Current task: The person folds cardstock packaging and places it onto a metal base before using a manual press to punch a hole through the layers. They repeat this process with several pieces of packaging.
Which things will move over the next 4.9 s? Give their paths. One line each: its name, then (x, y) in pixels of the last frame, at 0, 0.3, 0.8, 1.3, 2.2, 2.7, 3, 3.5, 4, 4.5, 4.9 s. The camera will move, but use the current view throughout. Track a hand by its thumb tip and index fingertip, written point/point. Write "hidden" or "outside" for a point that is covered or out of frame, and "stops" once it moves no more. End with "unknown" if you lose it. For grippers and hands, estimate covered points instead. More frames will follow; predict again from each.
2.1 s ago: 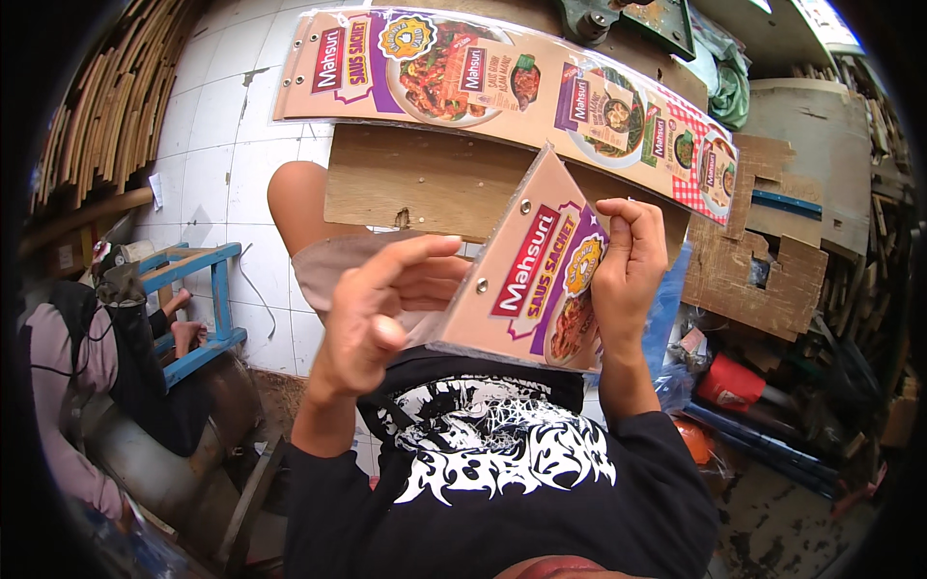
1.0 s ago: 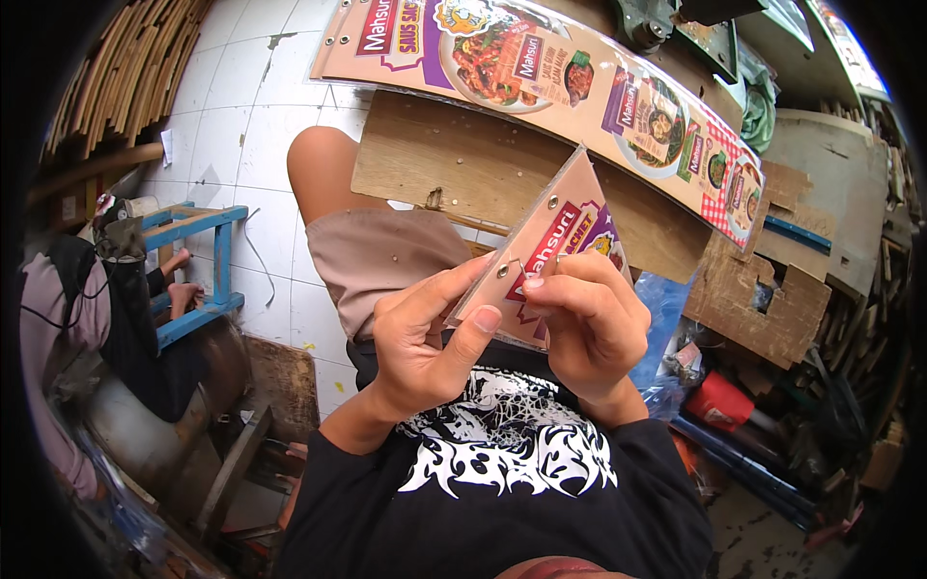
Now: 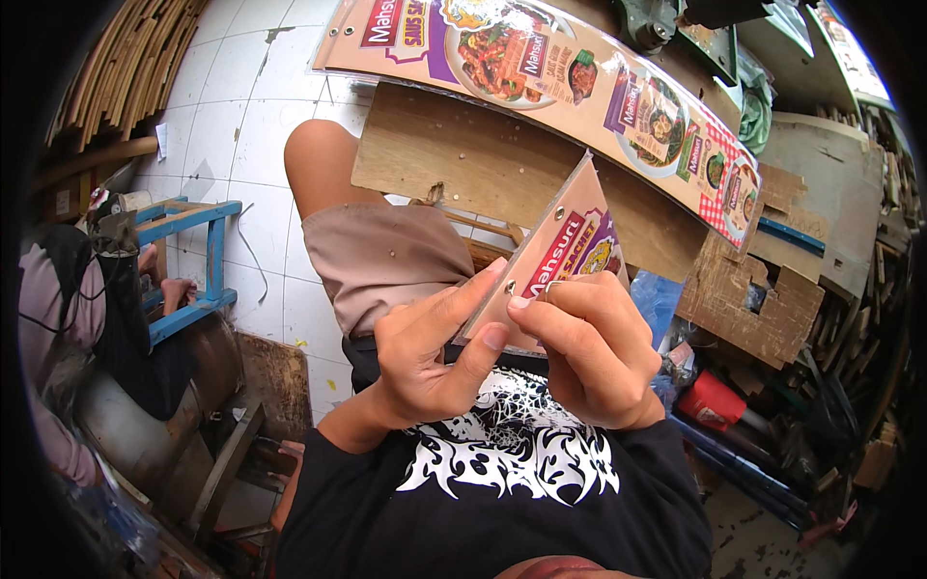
printed Mahsuri cardstock strip: (582, 249) (583, 251) (558, 248) (535, 268) (572, 84) (577, 89) (577, 89) (577, 89) (577, 89) hidden hidden
stack of printed Mahsuri cardstock strips: (597, 84) (597, 84) (597, 84) (597, 84) (597, 84) (597, 84) (597, 84) (597, 84) (597, 84) (602, 109) (615, 108)
left hand: (496, 323)/(496, 257) (491, 329)/(494, 265) (469, 297)/(477, 254) (379, 264)/(394, 238) (358, 53)/(326, 52) (317, 90)/(302, 82) (329, 66)/(313, 55) (302, 60)/(280, 51) outside/(311, 2) (378, 22)/(367, 4) (331, 75)/(317, 18)
right hand: (539, 327)/(525, 296) (532, 323)/(517, 301) (523, 301)/(520, 296) (563, 307)/(577, 301) (637, 212)/(663, 194) outside outside outside (771, 158)/(791, 158) (748, 209)/(741, 193) (762, 249)/(772, 220)

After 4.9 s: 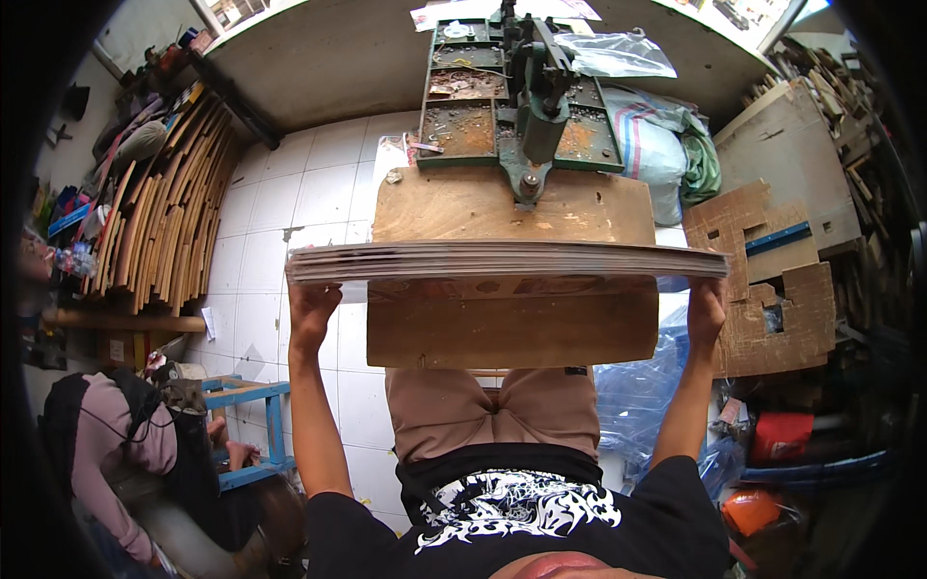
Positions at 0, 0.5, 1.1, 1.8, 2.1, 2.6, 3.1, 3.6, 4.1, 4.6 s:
stack of printed Mahsuri cardstock strips: (510, 263) (533, 265) (546, 271) (499, 267) (490, 270) (484, 271) (458, 287) (466, 289) (478, 279) (517, 287)
left hand: (336, 293)/(315, 253) (293, 280)/(311, 246) (299, 250)/(307, 240) (295, 252)/(317, 252) (277, 257)/(318, 264) (284, 255)/(326, 264) (291, 252)/(323, 262) (300, 248)/(327, 260) (299, 248)/(324, 262) (290, 260)/(319, 271)
right hand: (708, 287)/(709, 255) (726, 262)/(703, 249) (721, 257)/(711, 247) (725, 252)/(711, 254) (729, 256)/(716, 259) (615, 271)/(659, 200) (533, 301)/(549, 249) (535, 296)/(561, 254) (531, 297)/(558, 253) (540, 299)/(570, 268)

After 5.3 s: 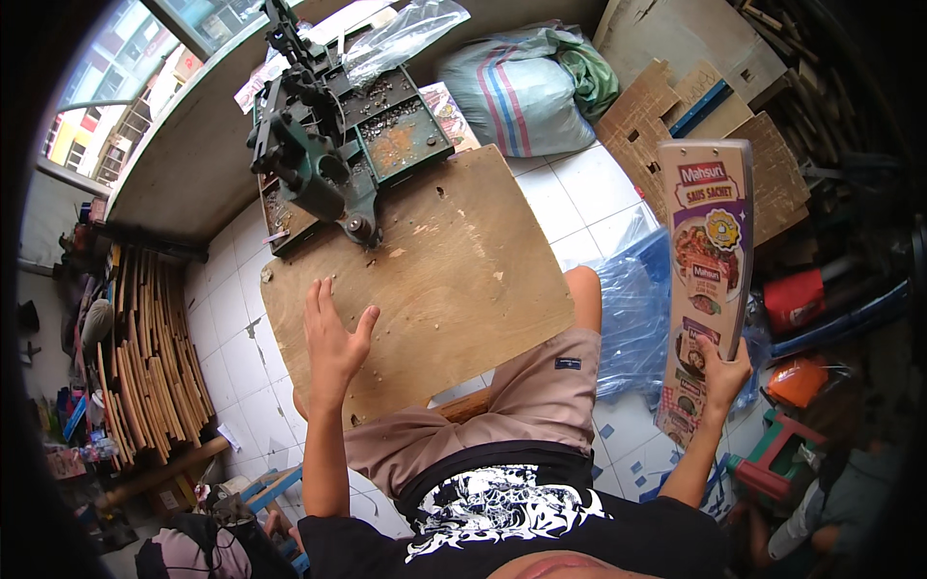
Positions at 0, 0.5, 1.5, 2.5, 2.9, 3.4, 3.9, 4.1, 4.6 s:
stack of printed Mahsuri cardstock strips: (705, 287) (680, 205) (674, 381) (574, 193) (547, 231) (525, 226) (526, 234) (518, 229) (526, 230)
right hand: (704, 338)/(720, 332) (684, 227)/(697, 229) (671, 402)/(684, 409) (579, 195)/(593, 196) (552, 226)/(565, 227) (532, 224)/(538, 226) (533, 245)/(550, 232) (527, 256)/(543, 227) (536, 257)/(549, 227)

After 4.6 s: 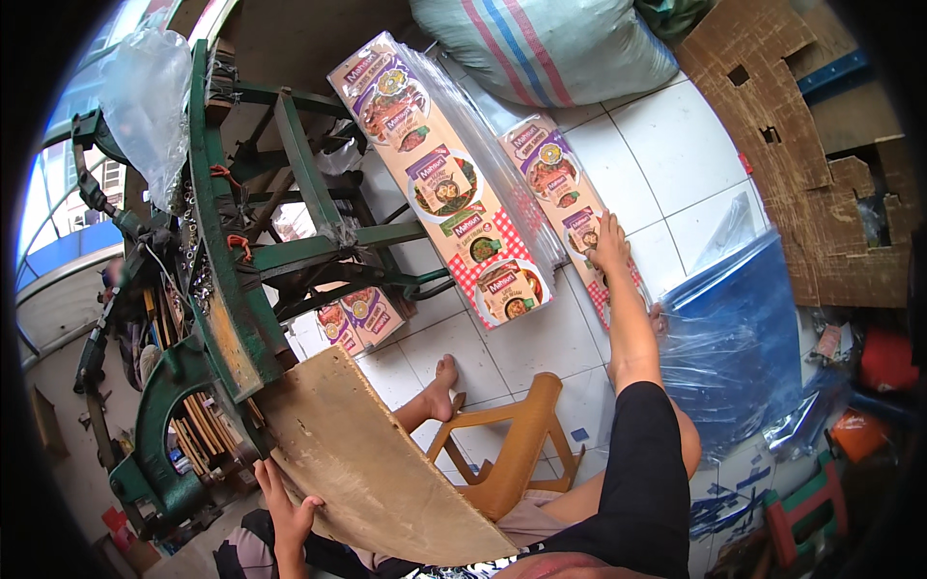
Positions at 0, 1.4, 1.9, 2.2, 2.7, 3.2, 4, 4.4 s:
left hand: (325, 501)/(263, 457) (325, 467)/(266, 427) (267, 476)/(246, 451) (263, 464)/(263, 453) (340, 501)/(333, 483) (409, 523)/(382, 494) (358, 454)/(356, 433) (351, 449)/(355, 431)
right hand: (587, 255)/(606, 210) (683, 351)/(697, 336) (685, 352)/(675, 340) (668, 508)/(674, 472) (356, 507)/(348, 482) (275, 474)/(252, 437) (367, 561)/(336, 531) (360, 545)/(328, 519)

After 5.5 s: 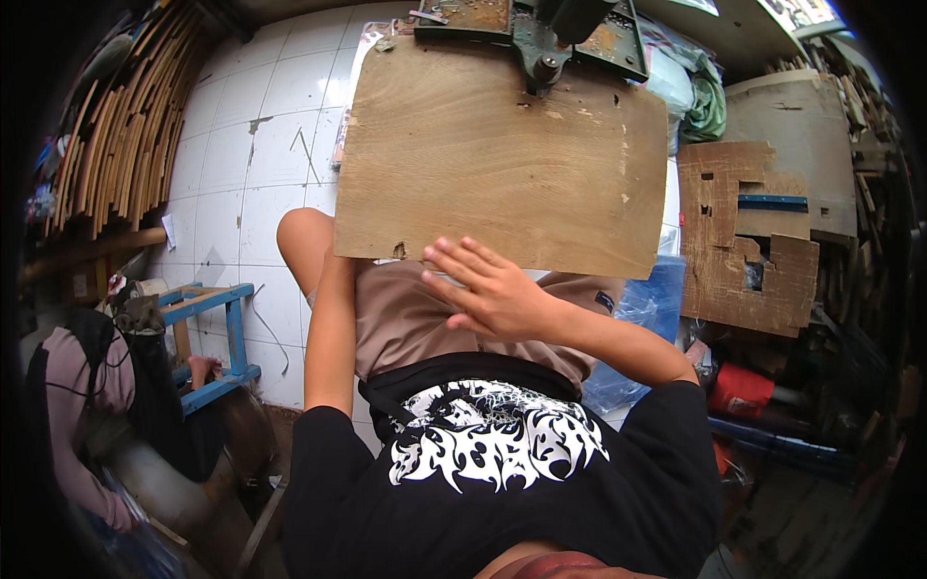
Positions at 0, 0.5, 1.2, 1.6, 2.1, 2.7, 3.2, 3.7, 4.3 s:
left hand: (378, 186)/(380, 189) (366, 182)/(375, 189) (326, 207)/(345, 208) (334, 205)/(347, 203) (335, 205)/(347, 202) (339, 204)/(349, 202) (304, 194)/(327, 186) (316, 201)/(306, 205) (314, 185)/(301, 195)
right hand: (450, 308)/(436, 262) (502, 278)/(496, 247) (660, 201)/(661, 190) (661, 193)/(661, 183) (662, 193)/(661, 182) (662, 193)/(662, 181) (680, 200)/(671, 190) (641, 240)/(632, 235) (627, 238)/(632, 234)

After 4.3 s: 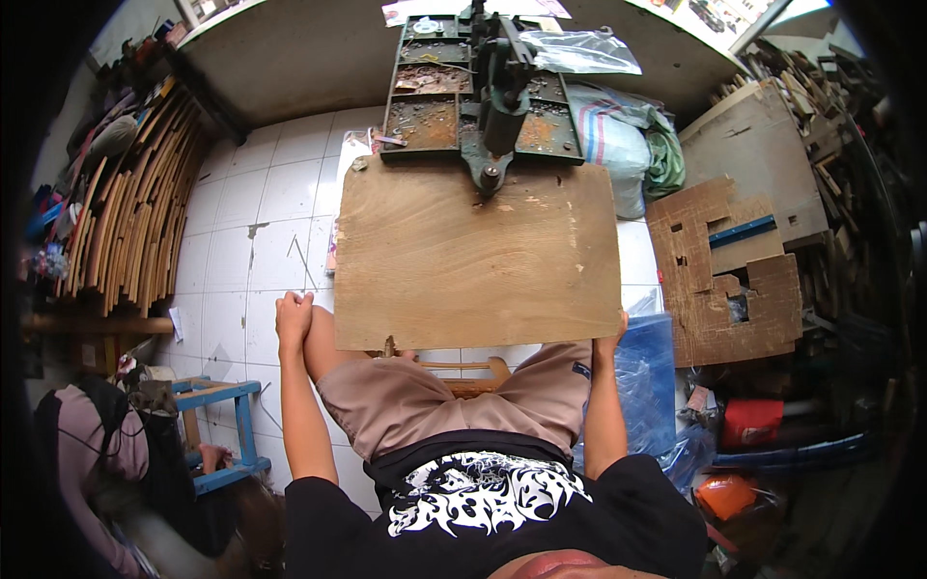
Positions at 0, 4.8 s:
left hand: (310, 295)/(299, 304) (397, 231)/(390, 221)

